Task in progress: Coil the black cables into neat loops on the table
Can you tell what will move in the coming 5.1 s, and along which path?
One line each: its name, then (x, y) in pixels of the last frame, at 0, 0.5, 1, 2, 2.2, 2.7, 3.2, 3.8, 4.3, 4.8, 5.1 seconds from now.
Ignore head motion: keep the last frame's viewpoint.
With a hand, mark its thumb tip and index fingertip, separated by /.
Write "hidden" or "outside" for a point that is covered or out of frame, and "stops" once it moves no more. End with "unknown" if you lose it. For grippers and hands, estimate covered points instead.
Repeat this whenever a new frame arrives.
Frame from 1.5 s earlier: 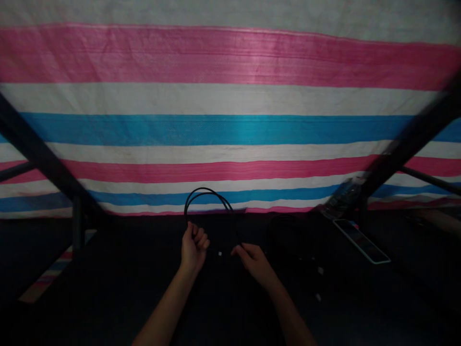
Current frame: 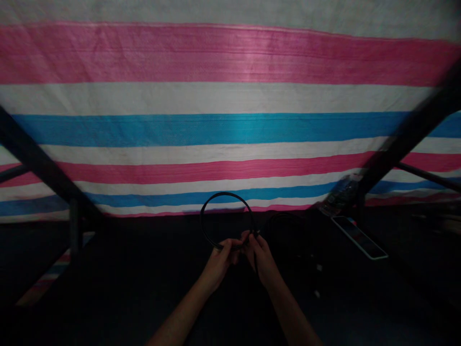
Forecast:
black cable: (227, 220) (236, 229) (232, 287) (234, 263) (239, 276) (233, 272) (219, 241) (234, 244) (250, 250) (254, 245) (240, 240)
left hand: (231, 239)/(240, 244) (217, 230)/(228, 236) (230, 242)/(235, 247) (217, 233)/(219, 234) (221, 250)/(231, 250) (229, 237)/(224, 249) (196, 218)/(197, 231) (213, 229)/(216, 244) (233, 239)/(238, 254) (239, 250)/(240, 251) (230, 239)/(227, 236)
right hand: (249, 235)/(244, 240) (260, 227)/(253, 235) (236, 254)/(236, 264) unknown

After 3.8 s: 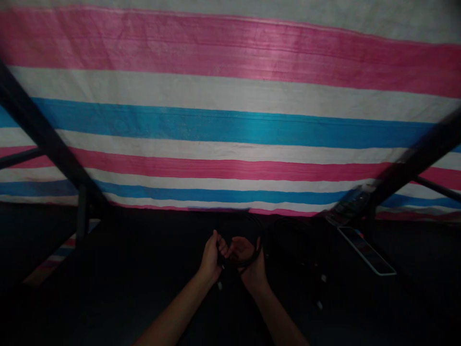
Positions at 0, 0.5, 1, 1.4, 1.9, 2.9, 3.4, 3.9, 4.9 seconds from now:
black cable: (238, 245) (255, 253) (258, 248) (245, 242) (278, 233) (283, 241) hidden hidden hidden
stack of coiled black cables: (294, 249) (294, 249) (294, 249) (294, 249) (294, 249) (286, 251) (271, 248) (264, 249) (246, 247)
left hand: (218, 228)/(219, 243) (238, 240)/(242, 256) (244, 252)/(243, 253) (234, 240)/(231, 237) (274, 239)/(266, 239) (267, 234)/(269, 216) (250, 235)/(255, 220) (245, 237)/(248, 220) (230, 240)/(230, 218)
right hand: (261, 236)/(233, 244) (280, 234)/(265, 236) (277, 238)/(272, 237) (260, 237)/(265, 232) (302, 229)/(302, 219) (295, 235)/(297, 234) unknown

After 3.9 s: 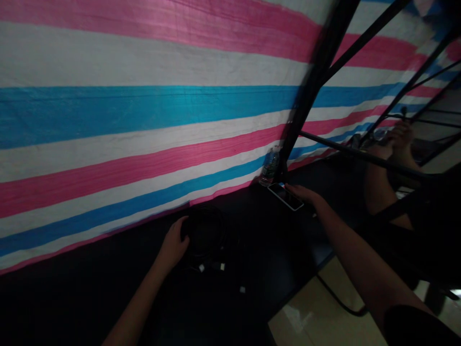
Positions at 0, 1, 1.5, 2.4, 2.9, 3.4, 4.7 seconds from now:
stack of coiled black cables: (204, 239) (185, 247) (163, 267) (103, 300) (111, 296) (101, 308) (98, 332)
left hand: (186, 235)/(188, 217) (170, 247)/(166, 223) (148, 260)/(142, 236) (86, 258)/(97, 253) (87, 258)/(99, 252) (83, 261)/(90, 259) (92, 265)/(102, 259)
right hand: (284, 185)/(285, 194) (279, 197)/(286, 190) (191, 259)/(198, 235) (148, 245)/(152, 235) (151, 245)/(149, 237) (143, 252)/(139, 245) (142, 254)/(138, 258)

